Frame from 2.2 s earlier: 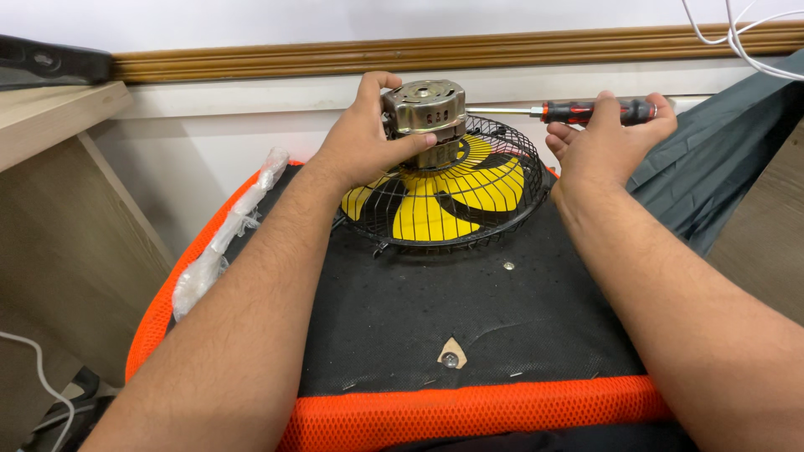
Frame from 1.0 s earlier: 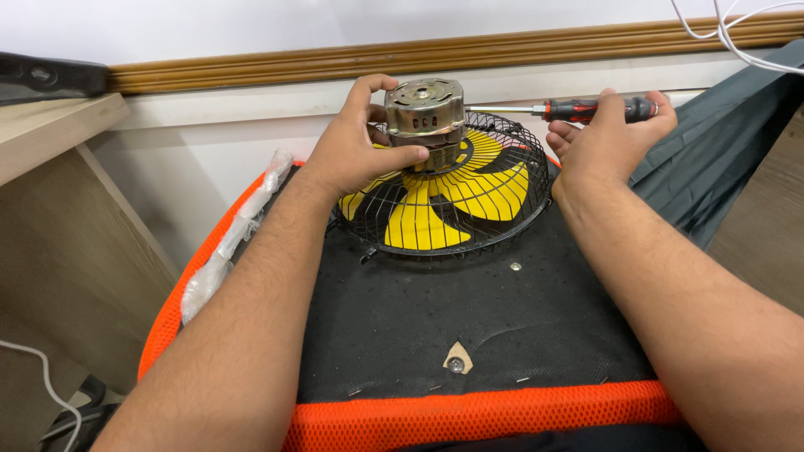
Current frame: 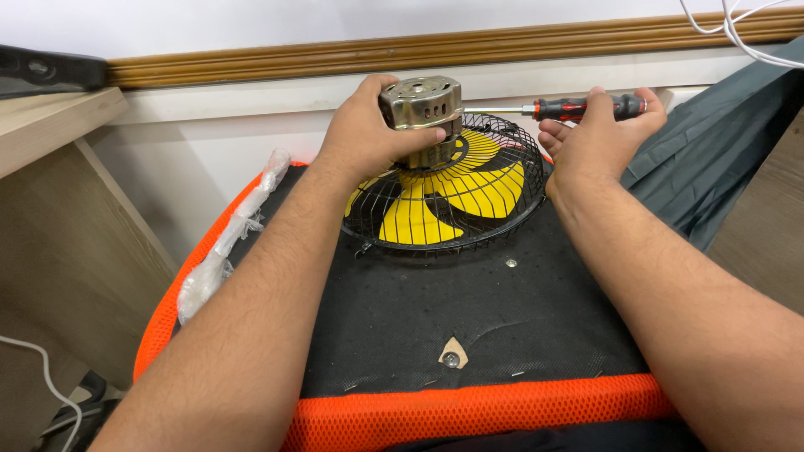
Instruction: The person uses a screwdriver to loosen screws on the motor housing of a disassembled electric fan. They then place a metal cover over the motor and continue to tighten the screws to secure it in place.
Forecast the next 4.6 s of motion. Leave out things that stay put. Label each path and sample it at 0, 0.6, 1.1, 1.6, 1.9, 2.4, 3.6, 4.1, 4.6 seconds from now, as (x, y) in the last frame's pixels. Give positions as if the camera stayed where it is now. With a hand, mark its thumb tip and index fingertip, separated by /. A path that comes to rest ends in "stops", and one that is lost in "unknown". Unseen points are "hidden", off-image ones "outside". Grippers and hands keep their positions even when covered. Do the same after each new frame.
red and black screwdriver: (554, 109) (554, 109) (554, 108) (553, 108) (553, 108) (554, 107) (562, 97) (552, 92) (545, 95)
left hand: (441, 140)/(397, 85) (434, 134)/(396, 75) (424, 136)/(392, 68) (437, 144)/(398, 63) (435, 130)/(414, 73) (429, 121)/(413, 82) (411, 120)/(404, 82) (421, 122)/(408, 82) (424, 123)/(407, 83)
right hand: (598, 95)/(636, 94) (598, 95)/(636, 94) (600, 92)/(639, 92) (598, 92)/(637, 90) (598, 92)/(635, 90) (599, 92)/(636, 92) (614, 86)/(650, 80) (607, 86)/(630, 71) (585, 71)/(613, 85)

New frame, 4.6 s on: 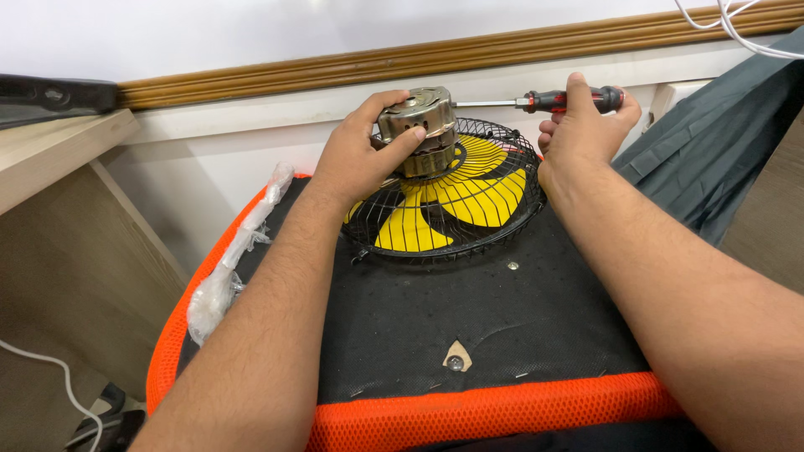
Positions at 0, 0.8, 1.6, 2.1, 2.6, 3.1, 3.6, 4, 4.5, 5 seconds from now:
left hand: (422, 135)/(404, 97) (421, 140)/(383, 97) stops
right hand: (580, 76)/(609, 89) (597, 83)/(603, 100) (596, 95)/(599, 98) (578, 87)/(604, 91) (592, 105)/(601, 95) (573, 87)/(603, 89) (590, 98)/(586, 94) (581, 76)/(582, 92) (570, 91)/(581, 86) (575, 95)/(578, 95)

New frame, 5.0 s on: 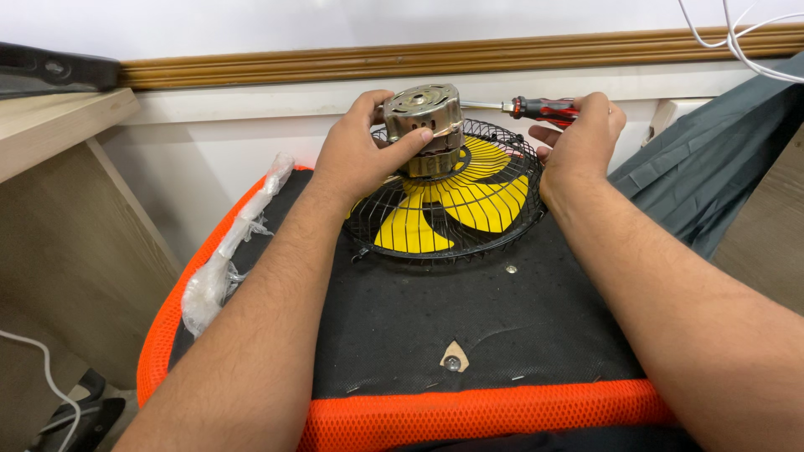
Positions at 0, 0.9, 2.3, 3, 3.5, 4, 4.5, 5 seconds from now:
red and black screwdriver: (533, 108) (532, 106) (534, 108) (536, 105) (537, 106) (538, 105) (547, 109) (554, 113)
left hand: (428, 139)/(389, 97) (425, 137)/(392, 85) (445, 129)/(404, 94) (439, 128)/(406, 88) (434, 129)/(407, 90) (436, 130)/(410, 86) stops
right hand: (583, 101)/(585, 101) (579, 102)/(588, 96) (581, 104)/(591, 97) (581, 89)/(595, 94) (585, 89)/(598, 95) (589, 92)/(598, 94) (608, 101)/(605, 104) (610, 111)/(609, 111)

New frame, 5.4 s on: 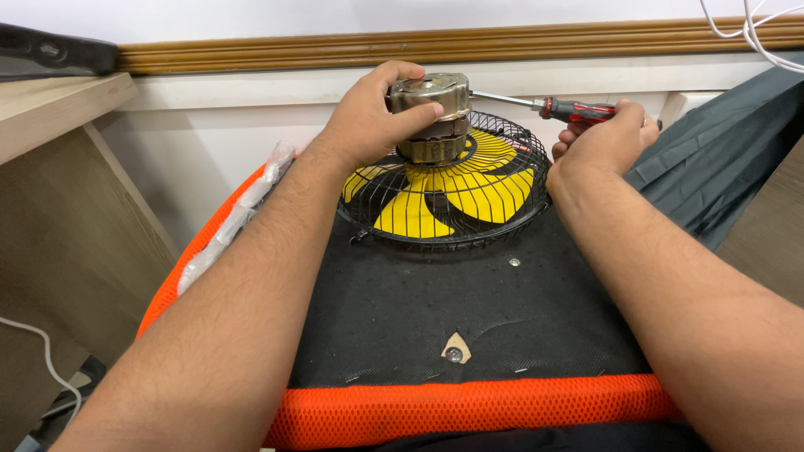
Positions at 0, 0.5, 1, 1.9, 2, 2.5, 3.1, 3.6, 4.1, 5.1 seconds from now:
right hand: (625, 107)/(622, 109) (630, 111)/(620, 116) (627, 113)/(631, 114) (599, 92)/(630, 96) (594, 88)/(633, 99) (606, 99)/(616, 101) (603, 78)/(638, 100) (594, 91)/(627, 99) (610, 101)/(618, 102) (596, 91)/(613, 100)

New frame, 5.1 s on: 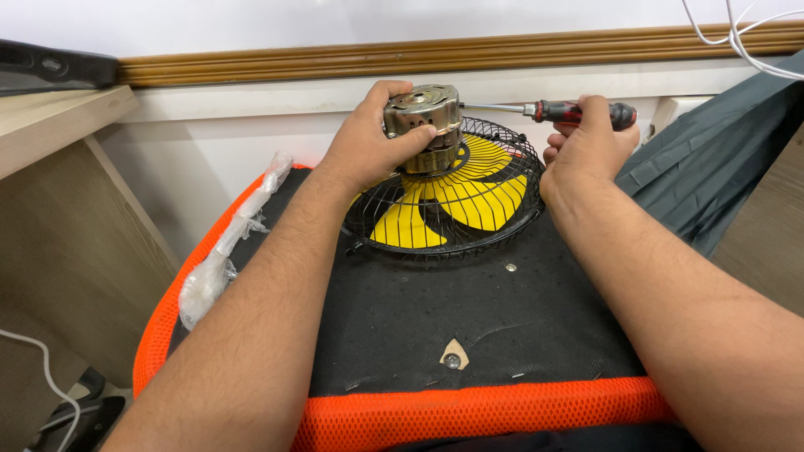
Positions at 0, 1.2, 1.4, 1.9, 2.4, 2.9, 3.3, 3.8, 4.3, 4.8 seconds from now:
left hand: (431, 135)/(407, 87) (430, 135)/(406, 87) (431, 136)/(407, 87) (437, 126)/(407, 89) (444, 131)/(409, 93) (445, 131)/(406, 91) (447, 131)/(406, 91) stops
right hand: (586, 99)/(603, 107) (592, 106)/(599, 108) (589, 97)/(605, 109) (595, 110)/(601, 110) (597, 93)/(614, 106) (594, 106)/(602, 108) (593, 97)/(612, 107) (601, 106)/(612, 110) (601, 109)/(614, 113) (593, 87)/(605, 112)

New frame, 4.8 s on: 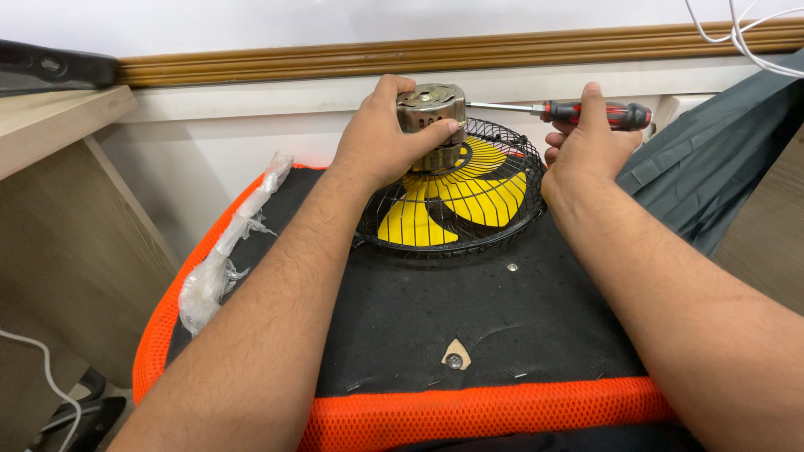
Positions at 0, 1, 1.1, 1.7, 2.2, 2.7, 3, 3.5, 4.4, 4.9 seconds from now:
left hand: (454, 128)/(408, 85) (451, 128)/(408, 80) (451, 135)/(408, 80) (450, 162)/(411, 83) (448, 161)/(410, 81) (451, 160)/(408, 81) (444, 163)/(410, 81) (442, 163)/(410, 81) (433, 163)/(406, 83) (431, 164)/(406, 83)
right hand: (595, 86)/(607, 111) (604, 82)/(607, 106) (604, 82)/(608, 104) (601, 83)/(602, 107) (599, 84)/(604, 107) (602, 82)/(600, 108) (602, 83)/(599, 107) (605, 79)/(598, 104) (583, 73)/(578, 93) (590, 89)/(578, 89)

